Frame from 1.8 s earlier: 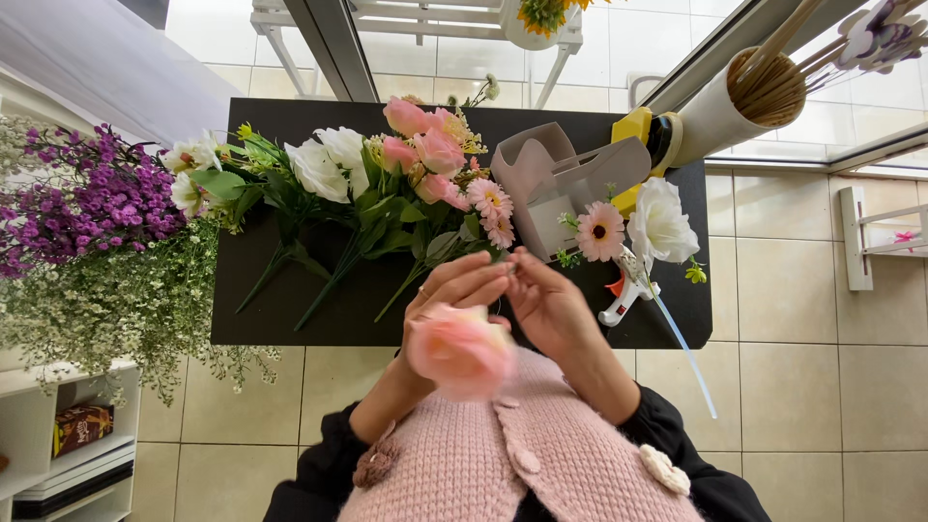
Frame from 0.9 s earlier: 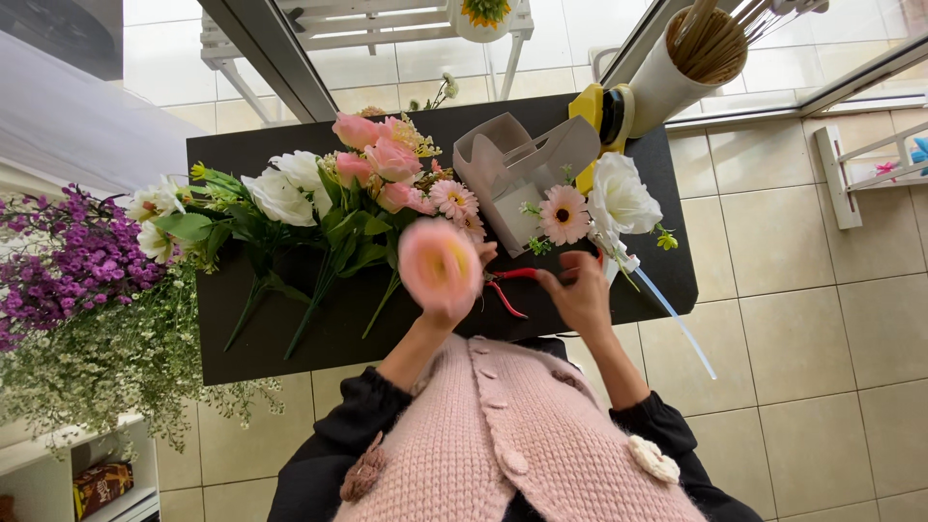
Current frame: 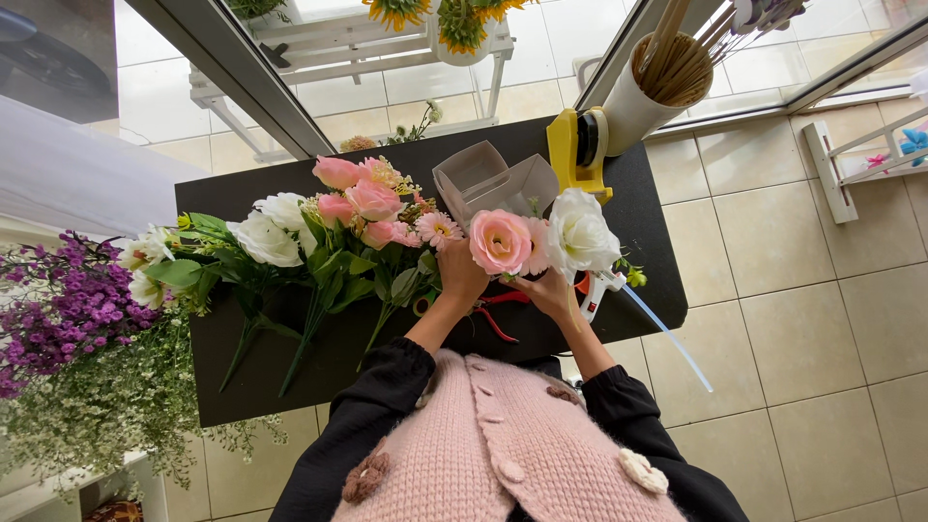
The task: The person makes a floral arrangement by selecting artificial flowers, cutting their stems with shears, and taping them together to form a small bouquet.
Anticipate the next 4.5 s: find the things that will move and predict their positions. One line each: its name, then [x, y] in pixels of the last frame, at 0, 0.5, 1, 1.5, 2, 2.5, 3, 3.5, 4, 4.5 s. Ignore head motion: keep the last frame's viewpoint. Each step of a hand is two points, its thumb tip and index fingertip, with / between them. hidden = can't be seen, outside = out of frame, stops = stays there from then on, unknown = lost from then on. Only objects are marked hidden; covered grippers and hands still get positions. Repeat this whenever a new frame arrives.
single pink rose stem: [499, 242] [470, 243] [464, 239] [440, 245] [445, 233] [449, 230] [442, 228] [467, 234] stops
single white rose stem: [581, 235] [578, 239] [580, 238] [577, 233] [574, 238] [584, 237] [581, 235] [606, 201] [605, 215] [602, 221]
pink gerbera daisy: [536, 245] [523, 249] [523, 251] [521, 246] [519, 249] [530, 246] [529, 247] [557, 227] [551, 236] [548, 238]
left hand: [487, 245]/[480, 263] [478, 245]/[467, 234] [473, 208]/[470, 204] [479, 244]/[472, 243] [470, 225]/[452, 221] [488, 243]/[475, 264] [472, 237]/[470, 254] [490, 253]/[489, 266] [480, 243]/[480, 259] [481, 249]/[479, 268]
right hand: [499, 269]/[521, 269] [504, 271]/[518, 252] [500, 264]/[519, 259] [497, 274]/[534, 226] [489, 278]/[511, 274] [510, 268]/[534, 243] [519, 251]/[541, 217] [536, 234]/[544, 218] [553, 235]/[555, 229] [563, 248]/[562, 262]

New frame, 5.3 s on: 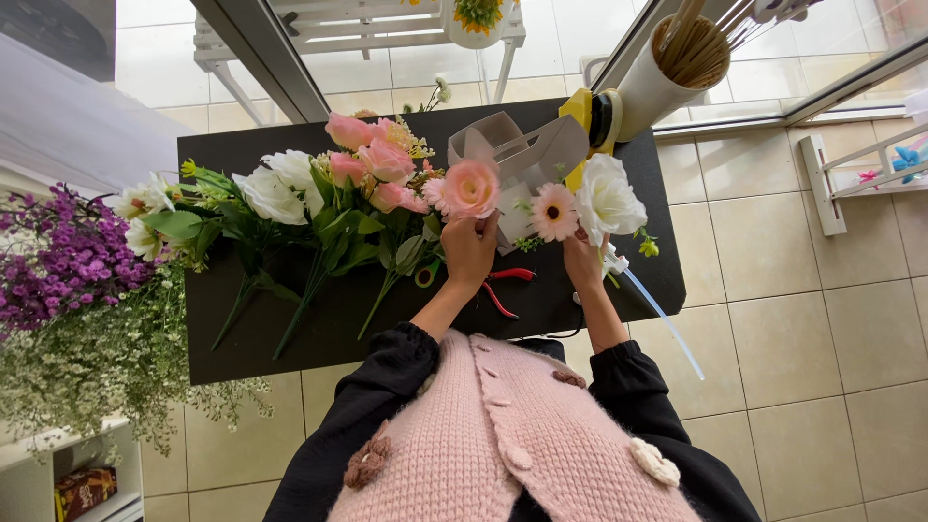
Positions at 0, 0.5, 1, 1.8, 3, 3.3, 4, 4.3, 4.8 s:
translucent flower box with handle: [522, 167] [491, 174] stops
cream flower bunch with leaves: [168, 222] [168, 222] [168, 222] [164, 203] [405, 237] [404, 227] [319, 193] [378, 188] [409, 173]
single cream flower sprig: hidden hidden hidden hidden [439, 278] [460, 251] [530, 236] [482, 184] [513, 193]
left hand: [493, 212]/[487, 226] [401, 249]/[401, 249] [227, 264]/[210, 258] [220, 190]/[218, 206] [434, 317]/[422, 270] [441, 312]/[416, 265] [400, 292]/[407, 288] [431, 292]/[435, 293] [441, 285]/[438, 276]
right hand: [573, 237]/[569, 234] [556, 263]/[562, 264] [521, 275]/[527, 275] [518, 281]/[529, 294] [421, 317]/[441, 291] [430, 280]/[433, 278] [490, 250]/[481, 254] [424, 299]/[448, 214] [437, 272]/[437, 267]

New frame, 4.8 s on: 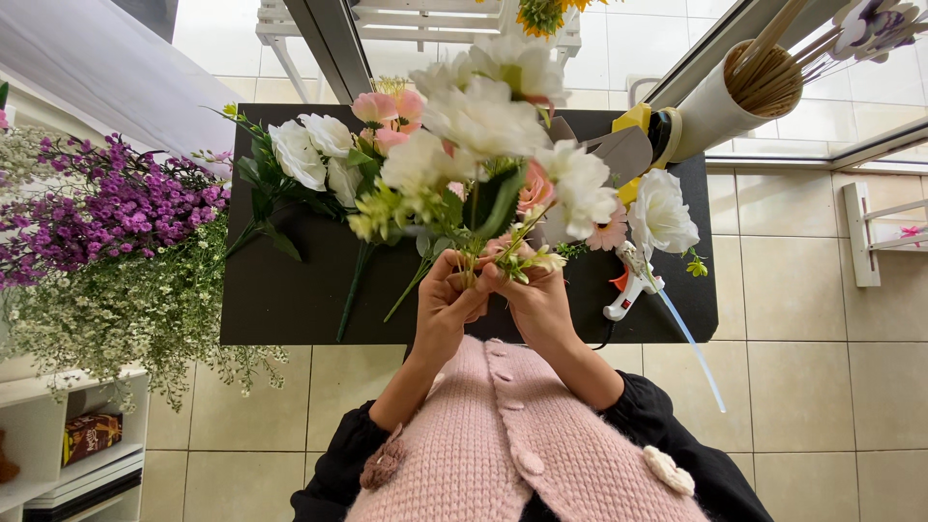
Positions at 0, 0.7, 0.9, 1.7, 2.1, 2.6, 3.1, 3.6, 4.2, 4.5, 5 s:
cream flower bunch with leaves: [478, 162] [499, 153] [508, 149] [442, 147] [452, 155] [447, 172] [401, 158] [381, 144] [372, 140] [369, 143] [408, 145]
single cream flower sprig: [574, 196] [593, 181] [595, 172] [595, 209] [575, 209] [563, 249] [534, 198] [469, 145] [444, 129] [410, 137] [496, 199]
red-handled cutting pliers: [523, 292] [523, 292] [523, 292] [523, 292] [523, 292] [523, 292] [523, 292] [523, 292] [526, 293] [532, 301] [474, 278]
left hand: [488, 277]/[486, 268] [491, 271]/[502, 260] [497, 266]/[502, 255] [471, 253]/[481, 270] [481, 263]/[480, 266] [473, 271]/[474, 273] [444, 257]/[437, 257] [412, 249]/[416, 237] [407, 247]/[411, 226] [401, 253]/[412, 227] [440, 266]/[451, 241]
right hand: [487, 264]/[487, 259] [510, 246]/[507, 252] [483, 268]/[494, 259] [483, 259]/[477, 263] [485, 257]/[490, 247] [495, 269]/[507, 261] [505, 280]/[509, 265] [513, 303]/[524, 270] [527, 312]/[538, 288] [536, 311]/[528, 299] [489, 301]/[487, 269]

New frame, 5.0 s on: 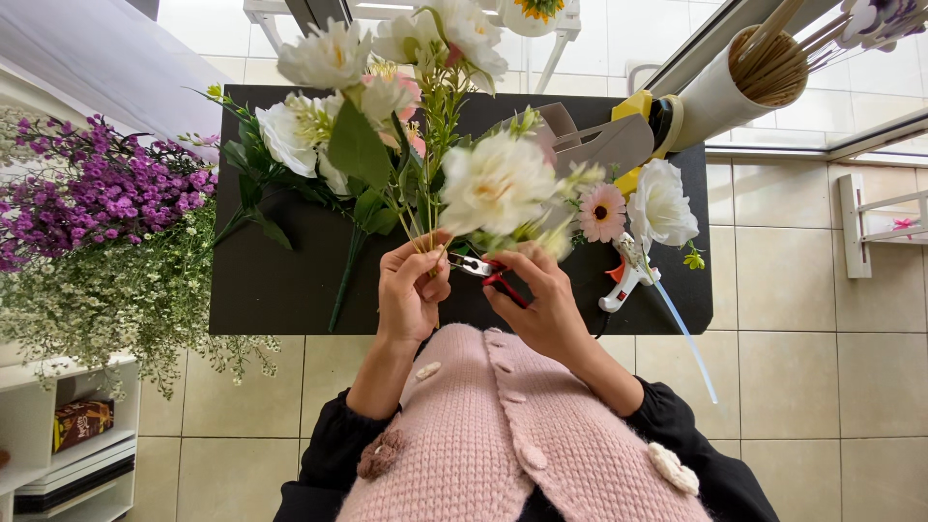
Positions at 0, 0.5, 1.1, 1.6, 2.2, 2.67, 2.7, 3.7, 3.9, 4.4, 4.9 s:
cream flower bunch with leaves: [406, 128] [438, 127] [453, 122] [460, 122] [465, 118] [438, 101] [436, 101] [343, 114] [335, 117] [408, 128] [437, 125]
single cream flower sprig: [497, 186] [550, 187] [561, 161] [570, 177] [545, 142] [525, 259] [539, 226] [485, 199] [472, 216] [537, 244] [517, 225]
red-handled cutting pliers: [490, 274] [476, 275] [472, 271] [475, 266] [467, 273] [460, 248] [460, 249] [535, 299] [540, 290] [575, 282] [575, 282]
left hand: [438, 254]/[450, 228] [457, 271]/[468, 231] [457, 271]/[470, 232] [459, 268]/[465, 228] [454, 263]/[451, 221] [450, 250]/[453, 216] [447, 247]/[450, 213] [400, 249]/[406, 220] [394, 242]/[397, 235] [448, 275]/[451, 270] [444, 287]/[461, 252]
right hand: [489, 291]/[487, 257] [471, 288]/[468, 256] [472, 276]/[483, 251] [470, 272]/[477, 252] [459, 294]/[466, 305] [469, 271]/[476, 252] [469, 280]/[473, 254] [511, 308]/[540, 297] [526, 285]/[549, 283] [496, 328]/[487, 337] [455, 270]/[452, 276]

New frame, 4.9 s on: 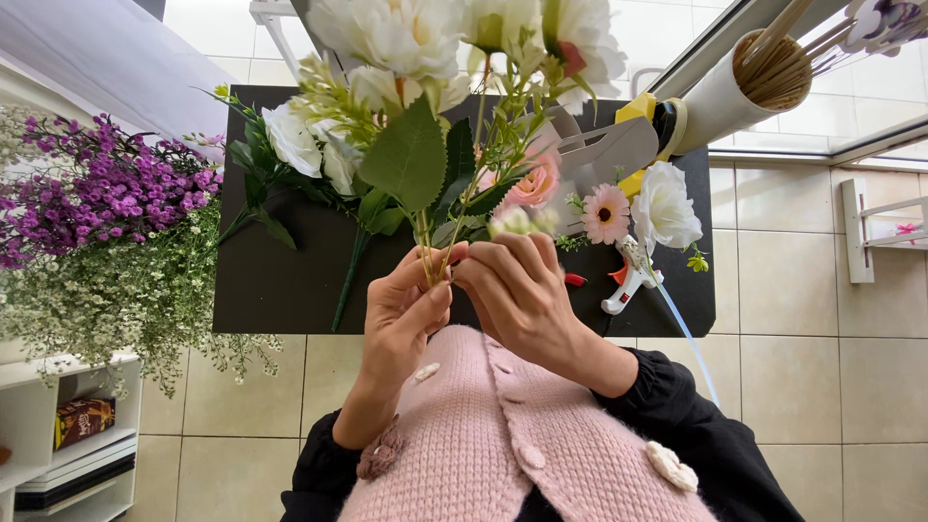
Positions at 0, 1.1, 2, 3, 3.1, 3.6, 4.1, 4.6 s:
single pink rose stem: [532, 178] [532, 178] [532, 178] [532, 178] [532, 178] [528, 181] [515, 192] [508, 191]
translucent flower box with handle: [594, 162] [594, 162] [594, 162] [594, 162] [592, 164] [586, 166] [574, 169] [569, 167]
cream flower bunch with leaves: [442, 123] [155, 130] [337, 167] stops
single cream flower sprig: [522, 223] [571, 346] [511, 307] [571, 282] [565, 282] [563, 264] [567, 247] [572, 245]
left hand: [448, 286]/[465, 251] [301, 214]/[296, 196] [357, 244]/[330, 227] [531, 273]/[557, 251] [542, 258]/[560, 244] [548, 249]/[553, 239] [543, 251]/[547, 241] [542, 236]/[543, 230]
right hand: [459, 269]/[456, 274] [523, 271]/[524, 285] [542, 260]/[539, 260] [525, 297]/[526, 279] [526, 283]/[531, 262] [551, 255]/[572, 239] [561, 254]/[570, 260] [566, 250]/[573, 255]

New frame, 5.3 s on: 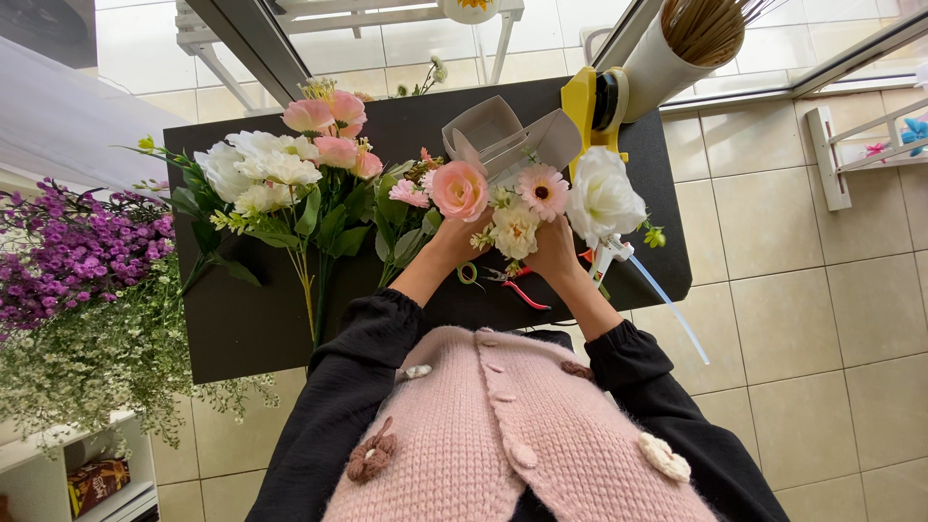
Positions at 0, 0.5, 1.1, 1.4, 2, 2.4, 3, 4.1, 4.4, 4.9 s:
single pink rose stem: [458, 191] [467, 193] [468, 188] [462, 181] [469, 169] [462, 154] [468, 147] stops
translucent flower box with handle: [510, 149] [517, 151] [517, 151] [518, 152] [517, 147] [537, 150] stops
single white rose stem: [605, 199] [612, 194] [614, 189] [611, 187] [602, 185] [586, 221] stops
single cream flower sprig: [513, 231] [514, 238] [520, 234] [521, 231] [516, 221] [496, 229] [501, 226] [497, 223] [503, 213] [503, 231]
left hand: [486, 229]/[496, 214] [489, 220]/[492, 216] [487, 219]/[489, 222] [481, 232]/[513, 211] [529, 225]/[498, 180] [491, 233]/[487, 171] [506, 259]/[507, 234] [505, 247]/[494, 230] [509, 249]/[510, 238] [503, 254]/[511, 250]
right hand: [510, 235]/[523, 222] [519, 235]/[525, 218] [524, 241]/[526, 224] [550, 263]/[547, 233] [615, 198]/[625, 175] [579, 234]/[616, 220] [543, 321]/[541, 321] [530, 219]/[533, 222] [525, 224]/[528, 229] [517, 216]/[528, 206]

